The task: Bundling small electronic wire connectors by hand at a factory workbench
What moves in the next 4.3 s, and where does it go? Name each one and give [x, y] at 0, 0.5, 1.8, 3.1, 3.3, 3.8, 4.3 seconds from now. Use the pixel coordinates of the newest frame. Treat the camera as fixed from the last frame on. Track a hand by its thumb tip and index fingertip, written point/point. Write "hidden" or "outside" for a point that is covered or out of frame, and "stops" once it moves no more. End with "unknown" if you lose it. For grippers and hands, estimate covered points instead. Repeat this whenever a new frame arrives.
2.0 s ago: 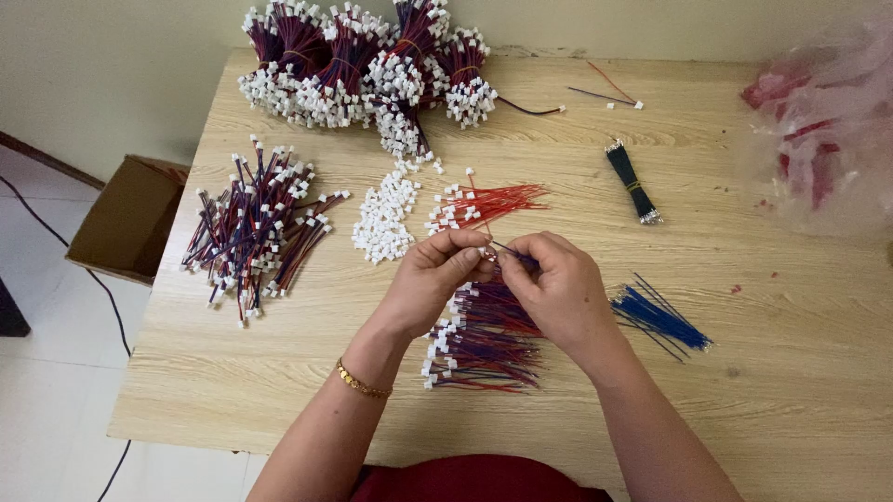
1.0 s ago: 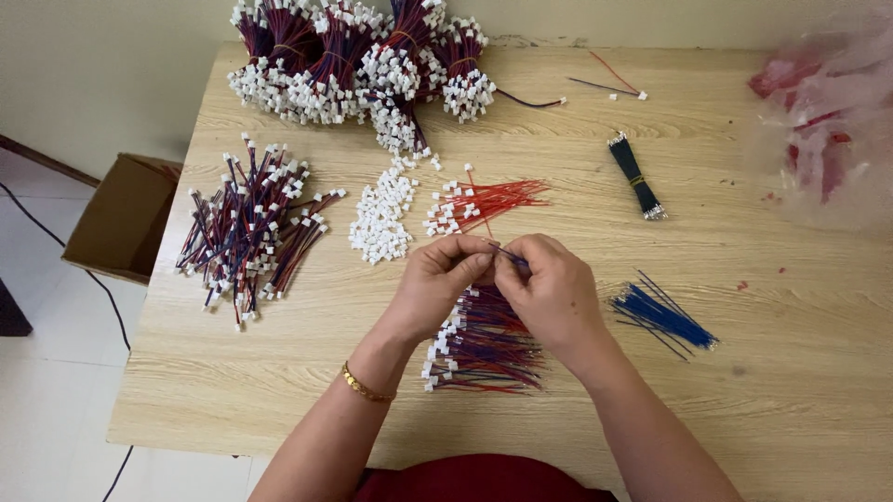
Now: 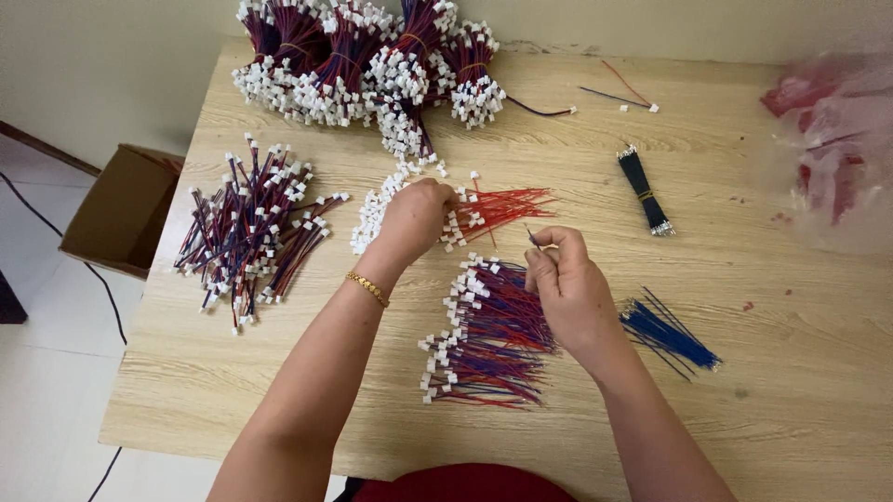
bunch of blue wires: [670, 333] [670, 333] [670, 333] [651, 313] [651, 308] [709, 289] hidden
single blue wire: [534, 241] [509, 262] [512, 281] hidden hidden hidden hidden
red wire with white connector: hidden [475, 231] [495, 277] [490, 290] [491, 290] hidden hidden
left hand: [444, 207]/[452, 205] [459, 251]/[474, 241] [484, 274]/[488, 252] [477, 296]/[483, 287] [477, 296]/[484, 280] [471, 301]/[473, 275] [559, 320]/[569, 281]
right hand: [536, 251]/[536, 246] [513, 264]/[509, 265] [503, 285]/[509, 286] [651, 331]/[663, 324] [651, 324]/[666, 318] [703, 298]/[693, 310] [548, 325]/[529, 323]

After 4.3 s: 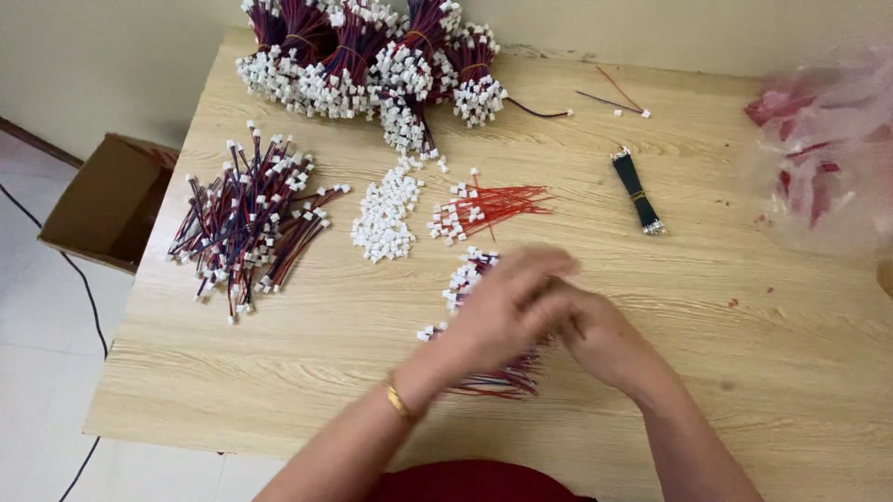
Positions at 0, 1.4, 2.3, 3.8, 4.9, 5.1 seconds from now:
bunch of blue wires: hidden [566, 244] [569, 270] [529, 281] [572, 235] [567, 237]
red wire with white connector: hidden hidden [454, 210] [498, 270] hidden hidden
left hand: [569, 302]/[578, 266] [446, 208]/[449, 204] [443, 225]/[444, 204] [481, 281]/[486, 270] [474, 201]/[477, 191] [482, 205]/[483, 196]
right hand: [554, 312]/[534, 311] [547, 244]/[545, 254] [538, 274]/[541, 274] [506, 287]/[513, 282] [562, 234]/[556, 244] [561, 236]/[555, 245]

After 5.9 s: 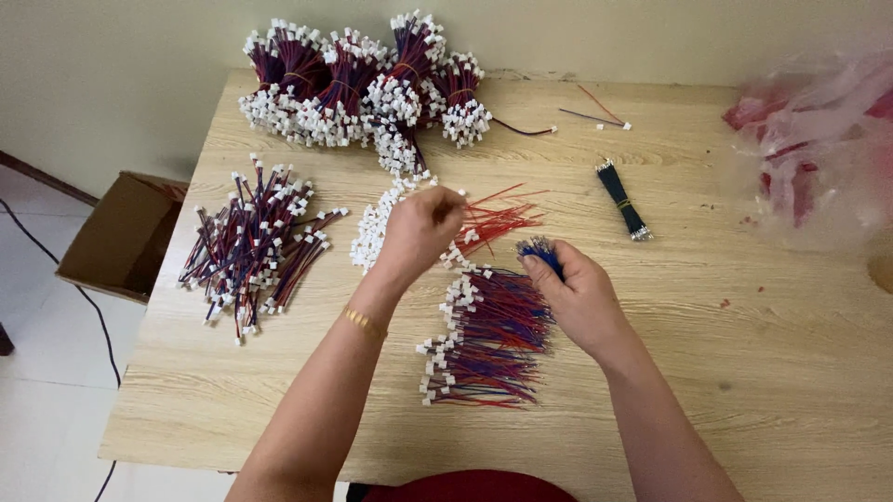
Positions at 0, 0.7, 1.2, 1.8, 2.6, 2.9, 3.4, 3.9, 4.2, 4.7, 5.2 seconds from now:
bunch of blue wires: [544, 257] [526, 284] [532, 280] [520, 285] [524, 277] [520, 276] [537, 259] [556, 239] [548, 245] [539, 256] [531, 280]
red wire with white connector: [488, 197] [502, 254] [492, 271] [486, 280] [489, 274] [493, 272] [495, 273] hidden hidden hidden hidden
red wire with white connector: hidden hidden hidden hidden hidden hidden hidden hidden hidden [489, 229] [529, 269]
left hand: [462, 217]/[464, 209] [489, 282]/[497, 276] [473, 266]/[485, 261] [477, 270]/[494, 269] [480, 269]/[495, 267] [484, 268]/[497, 264] [483, 281]/[490, 279] [467, 217]/[464, 213] [463, 214]/[464, 214] [471, 245]/[482, 239] [494, 279]/[498, 276]
right hand: [529, 255]/[527, 266] [500, 287]/[504, 280] [511, 280]/[519, 276] [505, 286]/[507, 277] [506, 276]/[515, 273] [501, 278]/[512, 279] [526, 263]/[524, 276] [547, 236]/[539, 252] [531, 245]/[531, 260] [520, 257]/[519, 273] [504, 282]/[509, 282]

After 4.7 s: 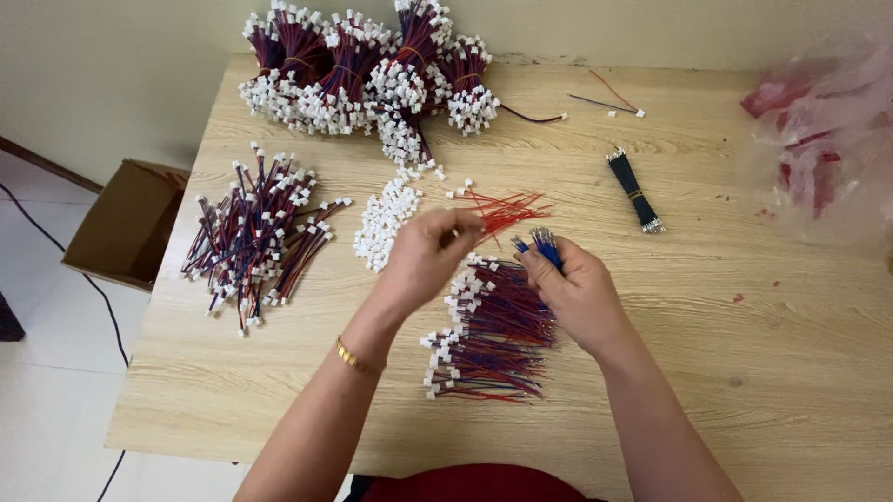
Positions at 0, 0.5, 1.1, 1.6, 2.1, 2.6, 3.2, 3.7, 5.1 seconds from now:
bunch of blue wires: [547, 251] [538, 276] [526, 274] [525, 273] [515, 276] [523, 273] [517, 274] [589, 236] [517, 278]
red wire with white connector: [495, 223] [537, 265] [495, 269] [491, 272] [492, 269] [495, 270] [498, 268] hidden hidden
left hand: [477, 240]/[488, 233] [500, 276]/[505, 272] [477, 252]/[488, 268] [482, 250]/[492, 264] [485, 249]/[485, 267] [483, 249]/[489, 269] [492, 257]/[495, 272] [468, 205]/[466, 196] [489, 267]/[493, 259]
right hand: [528, 253]/[526, 269] [511, 278]/[516, 278] [507, 279]/[512, 275] [508, 278]/[513, 273] [500, 279]/[510, 273] [503, 272]/[511, 267] [498, 279]/[504, 276] [580, 229]/[561, 232] [499, 277]/[500, 280]

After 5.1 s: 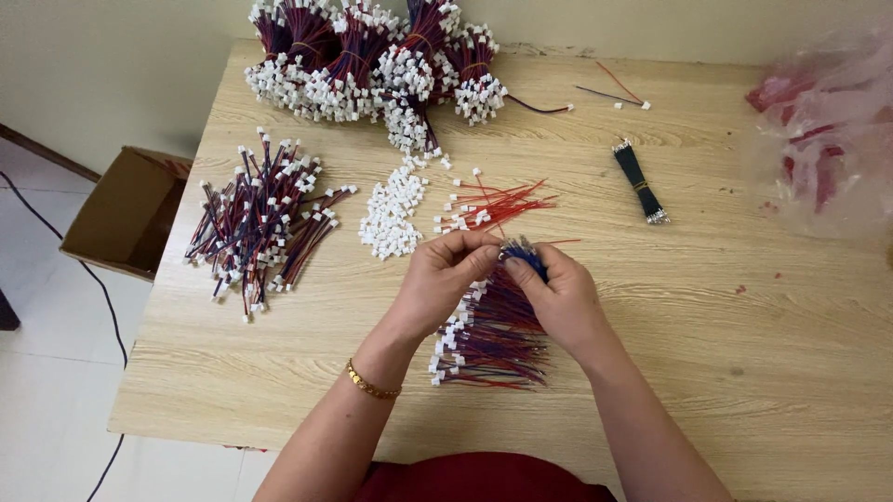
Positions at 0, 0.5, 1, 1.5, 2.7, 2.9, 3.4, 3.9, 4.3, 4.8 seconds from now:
bunch of blue wires: [526, 261] [546, 260] [539, 258] [534, 261] [523, 268] [526, 264] [594, 267] [623, 269] [689, 236] [624, 245]
red wire with white connector: [536, 244] [508, 253] [507, 253] [498, 256] [501, 256] [504, 256] hidden hidden hidden hidden
left hand: [498, 249]/[502, 242] [497, 251]/[500, 245] [494, 260]/[494, 239] [486, 259]/[493, 241] [491, 260]/[496, 248] [493, 265]/[497, 251] [498, 298]/[506, 271] [517, 299]/[526, 295] [507, 308]/[517, 303] [485, 213]/[485, 199]
right hand: [508, 259]/[508, 262] [513, 262]/[520, 255] [519, 252]/[526, 251] [509, 257]/[515, 256] [503, 267]/[512, 263] [504, 262]/[510, 263] [585, 239]/[570, 245] [618, 247]/[598, 247] [686, 209]/[666, 210] [602, 229]/[596, 229]

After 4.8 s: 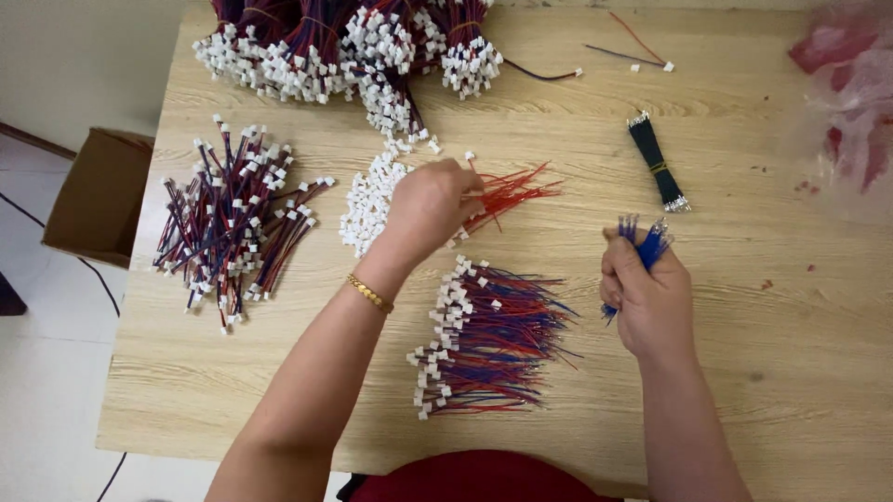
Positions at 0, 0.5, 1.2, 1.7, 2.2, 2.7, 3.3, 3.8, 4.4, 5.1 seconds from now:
bunch of blue wires: [639, 255] [586, 243] [542, 292] [528, 309] [531, 301] [524, 294] [693, 249] [602, 292] [664, 262] [628, 243]
red wire with white connector: hidden [496, 185] [494, 279] [486, 291] [487, 291] [499, 277] [519, 291] [507, 291] hidden hidden
left hand: [479, 210]/[479, 193] [479, 199]/[484, 188] [479, 274]/[489, 262] [469, 280]/[484, 269] [473, 281]/[484, 273] [488, 277]/[496, 269] [499, 289]/[502, 281] [476, 297]/[477, 287] [451, 161]/[463, 161] [451, 174]/[454, 172]
right hand: [614, 236]/[606, 235] [556, 242]/[557, 242] [510, 287]/[519, 284] [502, 311]/[502, 306] [501, 302]/[513, 301] [502, 300]/[506, 292] [704, 214]/[675, 211] [574, 298]/[607, 310] [648, 268]/[645, 276] [604, 242]/[593, 249]

